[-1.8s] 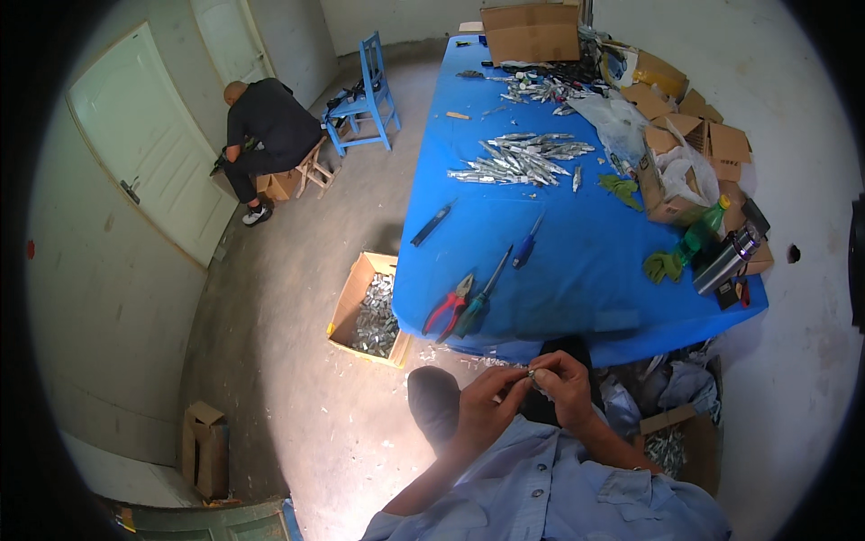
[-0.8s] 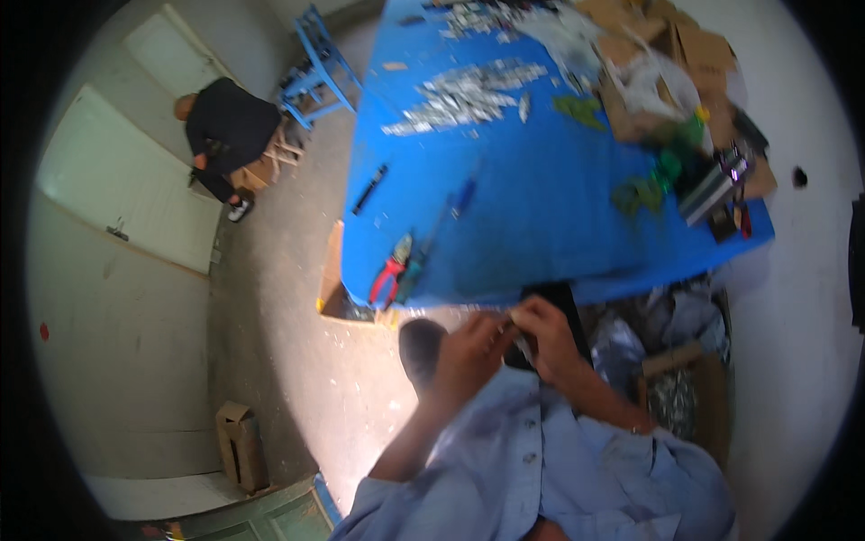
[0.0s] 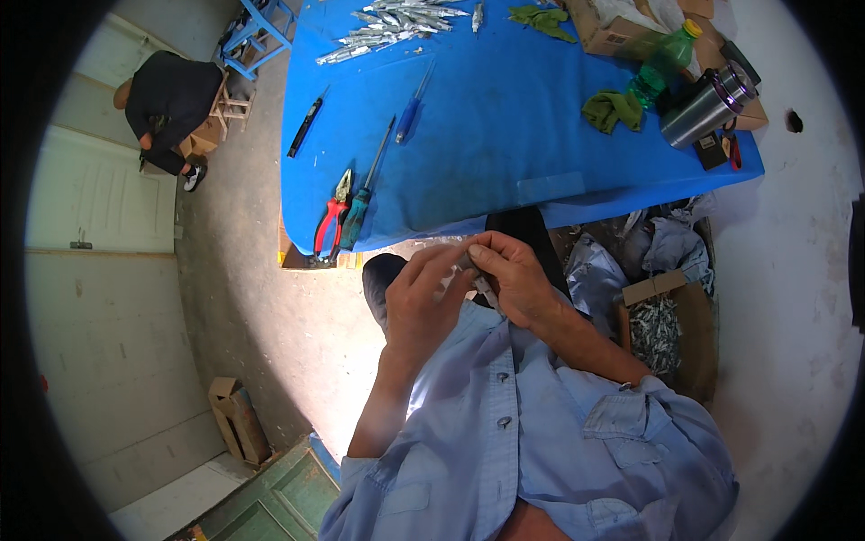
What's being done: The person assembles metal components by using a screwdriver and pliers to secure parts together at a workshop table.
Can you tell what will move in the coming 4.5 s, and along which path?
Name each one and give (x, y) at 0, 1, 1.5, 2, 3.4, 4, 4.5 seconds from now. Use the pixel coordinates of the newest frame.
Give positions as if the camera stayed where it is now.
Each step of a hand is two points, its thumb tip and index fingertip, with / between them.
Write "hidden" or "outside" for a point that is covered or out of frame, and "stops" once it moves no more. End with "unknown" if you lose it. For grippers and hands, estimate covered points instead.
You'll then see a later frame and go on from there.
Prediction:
silver tapered metal component: (480, 281) (481, 280) (479, 278) (479, 276) (480, 266) (481, 264) (480, 258)
left hand: (467, 274)/(464, 245) (463, 274)/(454, 253) (461, 272)/(450, 251) (463, 274)/(452, 252) (487, 288)/(468, 260) (486, 286)/(470, 256) (482, 273)/(463, 247)
right hand: (475, 246)/(460, 250) (482, 244)/(469, 242) (479, 243)/(465, 236) (479, 242)/(466, 236) (481, 243)/(476, 233) (480, 240)/(478, 228) (476, 235)/(475, 219)

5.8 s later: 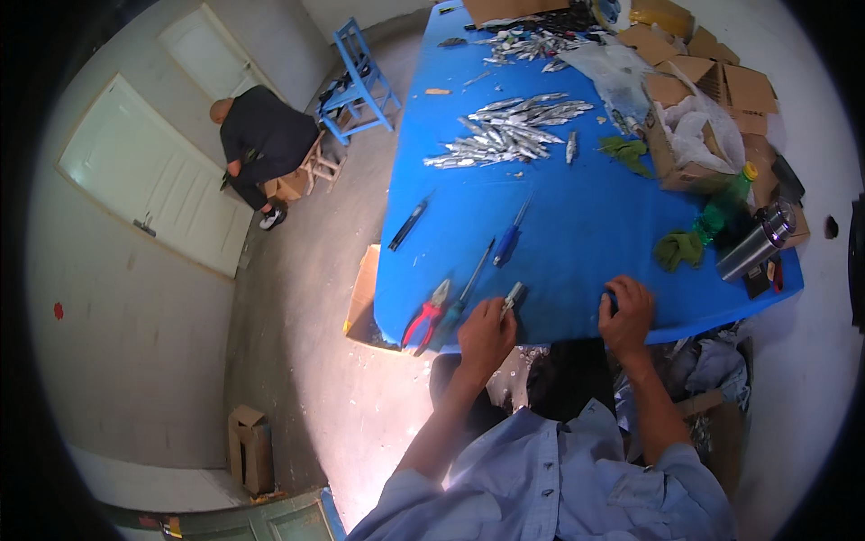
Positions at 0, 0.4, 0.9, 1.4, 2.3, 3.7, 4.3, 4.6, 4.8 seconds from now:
silver tapered metal component: (511, 299) (505, 284) (488, 220) (521, 288) stops
left hand: (509, 311)/(505, 302) (499, 297)/(496, 297) (479, 233)/(485, 236) (517, 295)/(516, 293) stops

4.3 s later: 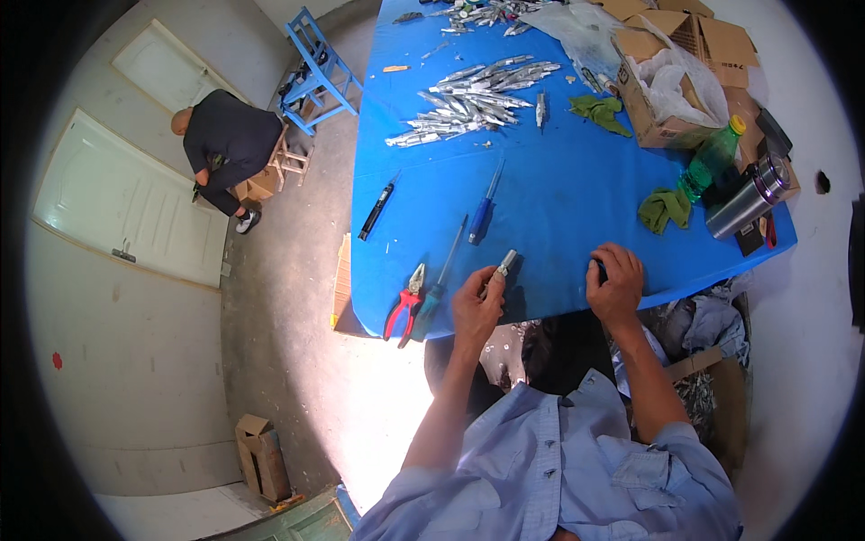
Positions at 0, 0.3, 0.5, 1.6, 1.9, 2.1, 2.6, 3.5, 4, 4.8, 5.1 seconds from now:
silver tapered metal component: (503, 266) (505, 267) (506, 270) (504, 273) (503, 275) (504, 276) (506, 277) (490, 271) (482, 268) (497, 275) (502, 276)
left hand: (501, 277)/(499, 273) (501, 277)/(500, 273) (500, 279)/(499, 273) (501, 284)/(495, 273) (499, 286)/(493, 274) (500, 287)/(493, 274) (501, 287)/(494, 276) (481, 280)/(485, 274) (472, 274)/(471, 266) (486, 283)/(487, 275) (492, 282)/(492, 275)
right hand: (597, 266)/(599, 258) (597, 267)/(599, 259) (597, 267)/(599, 259) (597, 267)/(598, 260) (596, 267)/(597, 259) (596, 267)/(597, 259) (595, 268)/(596, 259) (621, 307)/(580, 305) outside (483, 346)/(477, 343) (526, 284)/(518, 263)

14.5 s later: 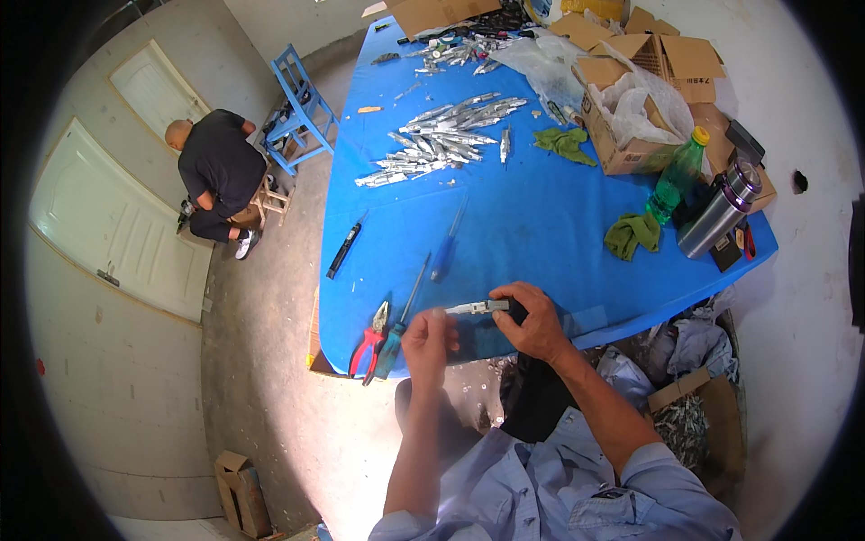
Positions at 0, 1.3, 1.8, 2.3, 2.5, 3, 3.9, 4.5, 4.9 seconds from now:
silver tapered metal component: (474, 308) (471, 308) (472, 309) (471, 310) (470, 308) (475, 296) (477, 295) (490, 299) (489, 298)
left hand: (436, 311)/(447, 317) (442, 313)/(445, 312) (453, 318)/(448, 312) (460, 319)/(451, 314) (456, 316)/(445, 305) (417, 356)/(402, 345) (318, 336)/(308, 333) (335, 323)/(330, 322) (334, 322)/(330, 322)

